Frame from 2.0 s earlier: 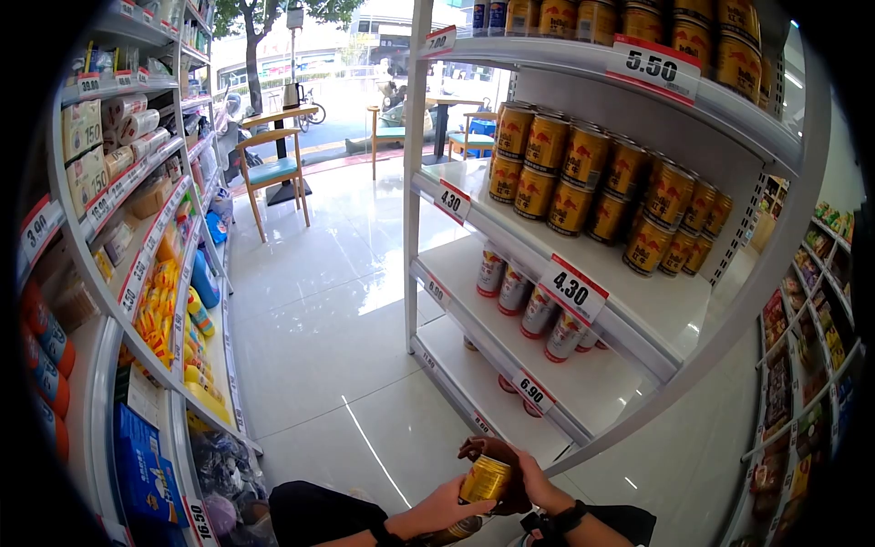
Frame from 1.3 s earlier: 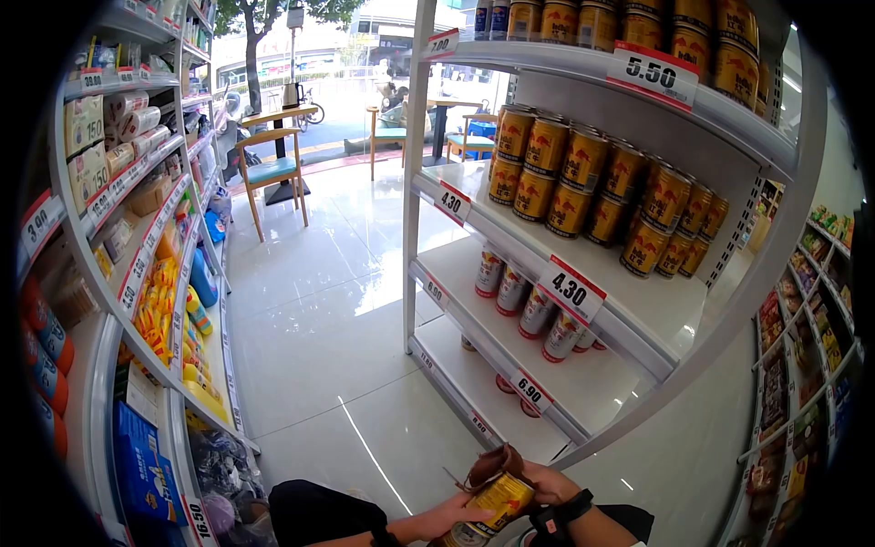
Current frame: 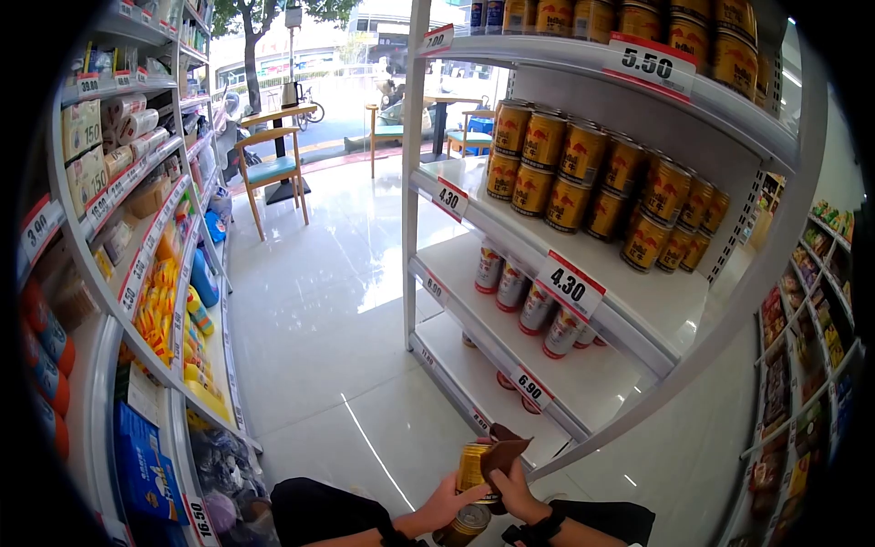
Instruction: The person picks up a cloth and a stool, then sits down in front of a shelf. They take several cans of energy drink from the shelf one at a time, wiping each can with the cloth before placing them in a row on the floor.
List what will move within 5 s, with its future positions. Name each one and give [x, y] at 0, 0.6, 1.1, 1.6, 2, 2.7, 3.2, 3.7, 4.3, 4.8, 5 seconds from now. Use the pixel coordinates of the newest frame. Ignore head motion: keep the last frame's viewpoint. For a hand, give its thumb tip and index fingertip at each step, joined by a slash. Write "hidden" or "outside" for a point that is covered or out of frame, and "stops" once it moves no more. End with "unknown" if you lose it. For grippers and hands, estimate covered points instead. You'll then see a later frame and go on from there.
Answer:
brown cloth: [503, 453] [498, 465] [516, 472] [594, 484] [708, 477] [586, 487] [591, 488] [677, 495] outside [500, 436] [482, 432]
gold energy drink can: [474, 469] [488, 500] [496, 501] [555, 517] [682, 491] [584, 491] stops
gold energy drink can: [465, 524] hidden hidden hidden [535, 519] [450, 502] [465, 499] [452, 494] [341, 428] [436, 422] [467, 439]
left hand: [484, 482]/[488, 473] [499, 516]/[486, 489] [503, 521]/[488, 481] [560, 533]/[555, 478] [547, 478]/[560, 459] [433, 471]/[458, 481] [443, 475]/[459, 476] [424, 473]/[439, 469] [297, 410]/[327, 401] [456, 434]/[435, 402] [482, 449]/[468, 412]
right hand: [488, 466]/[493, 435] [491, 473]/[490, 469] [510, 473]/[502, 470] [573, 511]/[576, 478] [669, 502]/[687, 472] [575, 496]/[588, 491] [594, 486]/[601, 480] outside/[617, 545] outside [507, 426]/[507, 415] [485, 430]/[485, 413]

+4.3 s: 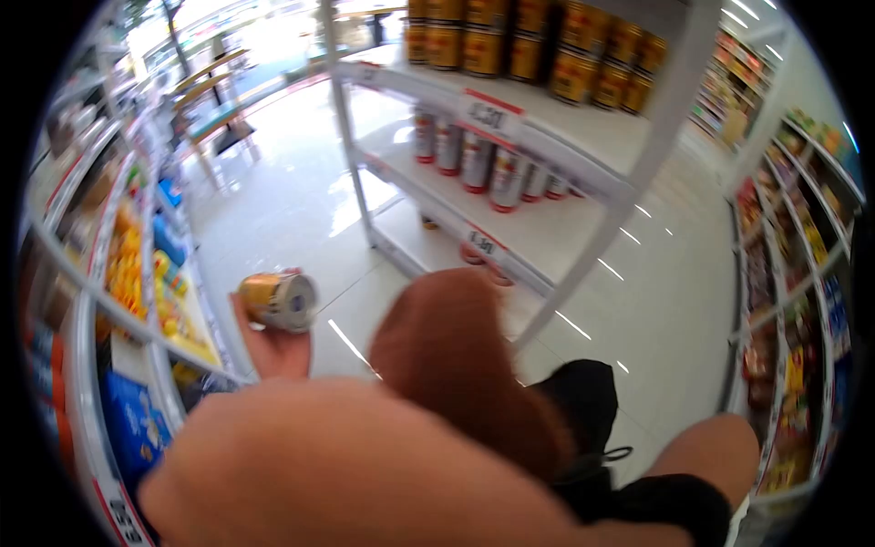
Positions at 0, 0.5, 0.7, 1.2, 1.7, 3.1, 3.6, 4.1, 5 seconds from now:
brown cloth: [458, 362] [432, 274] [422, 283] [412, 280] [404, 286] [411, 287] [417, 284] [440, 371] [415, 286]
gold energy drink can: [278, 301] [374, 282] [411, 295] [409, 304] [397, 301] [389, 297] [407, 304] [421, 323] [400, 291]
left hand: [234, 290]/[260, 274] [394, 288]/[369, 260] [428, 304]/[406, 265] [424, 306]/[406, 282] [414, 306]/[391, 277] [413, 300]/[376, 273] [420, 295]/[401, 271] [441, 334]/[422, 291] [417, 282]/[399, 276]
right hand: [302, 466]/[323, 484] [436, 261]/[436, 251] [425, 280]/[422, 261] [410, 307]/[407, 285] [413, 311]/[406, 294] [428, 290]/[420, 279] [422, 285]/[416, 257] [432, 280]/[404, 296] [426, 278]/[417, 259]

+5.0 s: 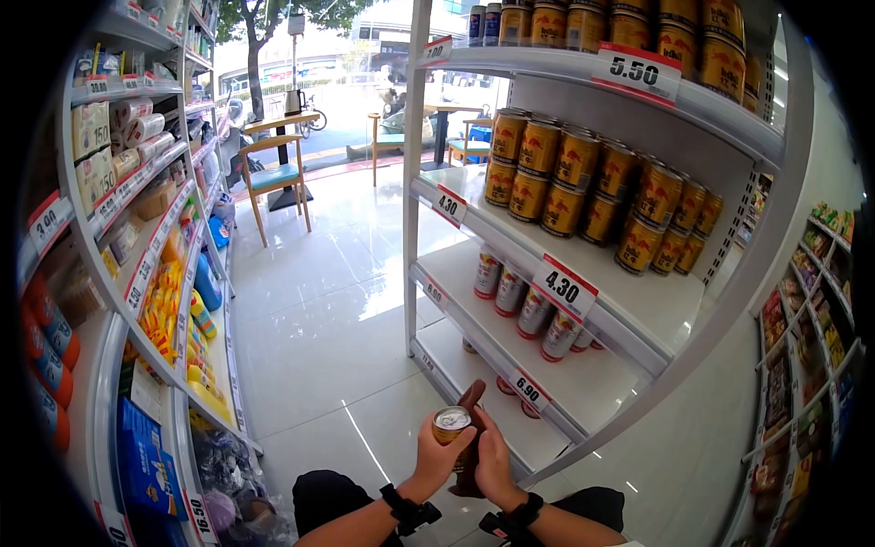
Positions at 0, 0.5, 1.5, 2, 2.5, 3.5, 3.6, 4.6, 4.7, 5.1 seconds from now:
brown cloth: [470, 431] [473, 493] [560, 511] [660, 506] [622, 513] [606, 511] [620, 504] [511, 463] [508, 466] [501, 458]
gold energy drink can: [453, 429] [477, 454] [531, 495] [642, 490] [612, 516] [594, 507] [599, 506] hidden hidden hidden
left hand: [473, 427]/[454, 416] [499, 460]/[475, 429] [561, 509]/[544, 467] [582, 506]/[574, 453] [460, 426]/[459, 408] [465, 431]/[464, 416] [475, 432]/[474, 417] [660, 212]/[631, 192] [669, 211]/[633, 188] [682, 213]/[652, 191]
right hand: [483, 426]/[475, 406] [492, 415]/[462, 416] [538, 531]/[569, 481] [640, 514]/[668, 480] [613, 519]/[623, 515] [600, 511]/[616, 496] [612, 508]/[629, 487] [514, 438]/[505, 431] [516, 437]/[509, 428] [506, 434]/[500, 424]

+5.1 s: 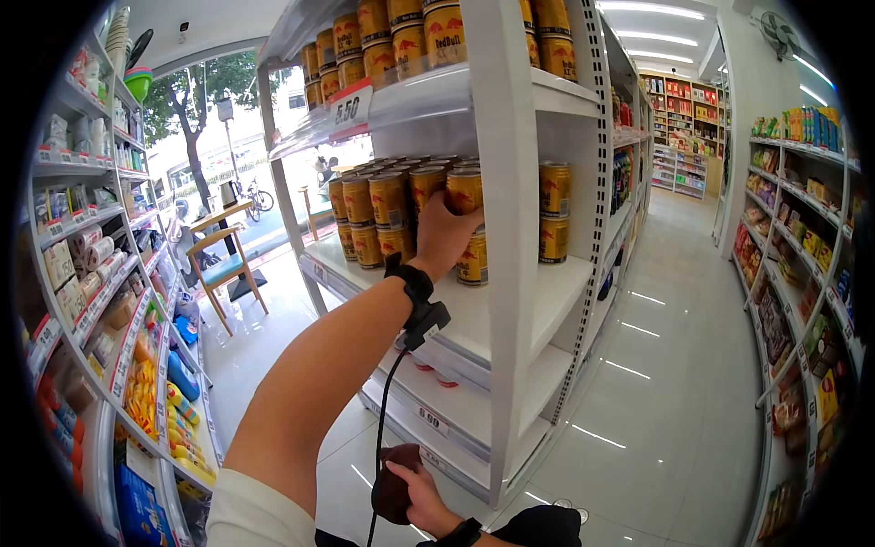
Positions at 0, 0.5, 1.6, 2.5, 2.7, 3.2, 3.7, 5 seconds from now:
brown cloth: [395, 483] [383, 494] [368, 499] [379, 480] [390, 476] [387, 480] [380, 480] [397, 481]
gold energy drink can: [466, 197] [343, 238] [349, 478] [371, 517] [375, 511] [370, 501] stops
left hand: [492, 206]/[462, 198] [364, 253]/[350, 239] [329, 471]/[347, 475] [354, 482]/[394, 498] [360, 480]/[398, 500] [385, 515]/[391, 494] [379, 502]/[360, 477] [379, 507]/[363, 480]
right hand: [390, 460]/[390, 452] [379, 467]/[378, 467] [342, 523]/[343, 491] [361, 504]/[362, 481] [367, 492]/[373, 476] [370, 495]/[367, 472] [366, 489]/[365, 477] [385, 486]/[386, 477]

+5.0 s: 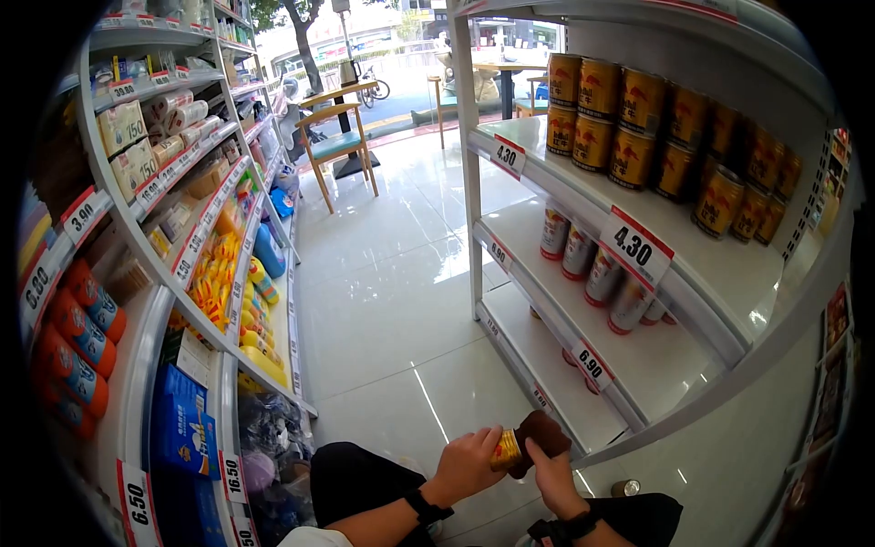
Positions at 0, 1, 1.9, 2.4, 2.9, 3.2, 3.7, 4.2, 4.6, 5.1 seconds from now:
brown cloth: [541, 436] [549, 443] [556, 437] [533, 434] [535, 430] [566, 428] [528, 453] [553, 431] [557, 438] [608, 485]
gold energy drink can: [505, 450] [508, 443] [516, 440] [517, 469] [517, 466] [512, 462] [488, 434] [510, 456] [492, 423] [550, 486]
left hand: [505, 461]/[501, 428] [524, 456]/[515, 420] [526, 455]/[511, 415] [534, 490]/[534, 443] [536, 466]/[525, 433] [535, 475]/[515, 443] [510, 445]/[482, 405] [534, 471]/[509, 426] [514, 437]/[482, 399] [567, 499]/[553, 451]
right hand: [526, 440]/[528, 427] [523, 453]/[530, 421] [526, 442]/[539, 417] [558, 425]/[518, 420] [542, 430]/[515, 427] [549, 434]/[543, 420] [541, 440]/[525, 423] [567, 427]/[543, 414] [560, 434]/[565, 406] [532, 524]/[578, 458]

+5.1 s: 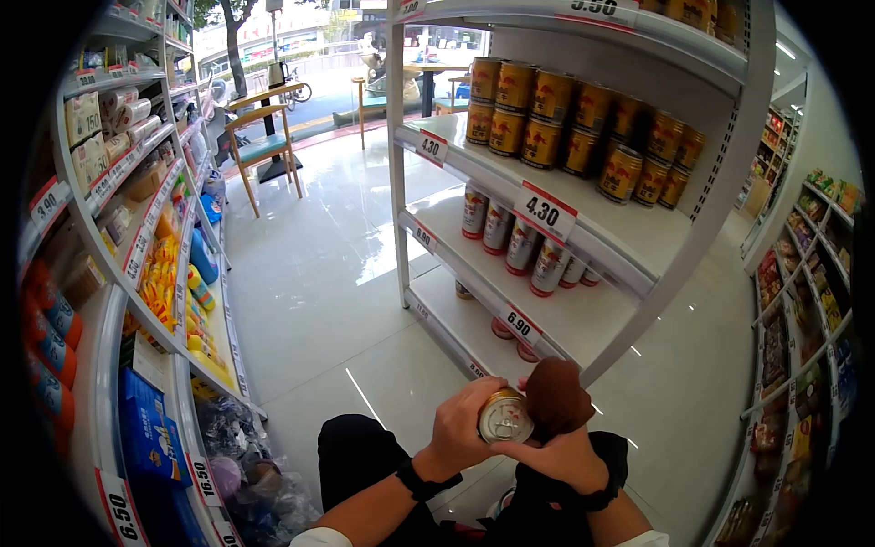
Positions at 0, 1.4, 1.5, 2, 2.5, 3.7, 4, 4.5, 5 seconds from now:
brown cloth: [556, 397] [623, 473] [621, 471] [612, 475] [655, 459] [592, 446] [576, 374] [474, 372] [493, 393]
gold energy drink can: [506, 418] [605, 473] [603, 471] [598, 475] [621, 465] hidden hidden hidden hidden
gold energy drink can: [619, 174] [619, 174] [619, 174] [619, 174] [619, 174] [597, 156] [483, 346] [445, 373] [467, 389]
left hand: [524, 428]/[501, 381] [449, 382]/[445, 363] [446, 383]/[442, 363] [451, 388]/[449, 369] [522, 297]/[522, 279] [619, 155]/[587, 122] [462, 311]/[494, 304] [449, 359]/[449, 336] [451, 358]/[469, 350]
right hand: [500, 443]/[524, 378] [605, 471]/[621, 475] [602, 469]/[619, 473] [595, 469]/[611, 470] [667, 448]/[665, 443] [601, 461]/[588, 427] [556, 401]/[571, 369] [460, 369]/[474, 340] [472, 390]/[472, 359]

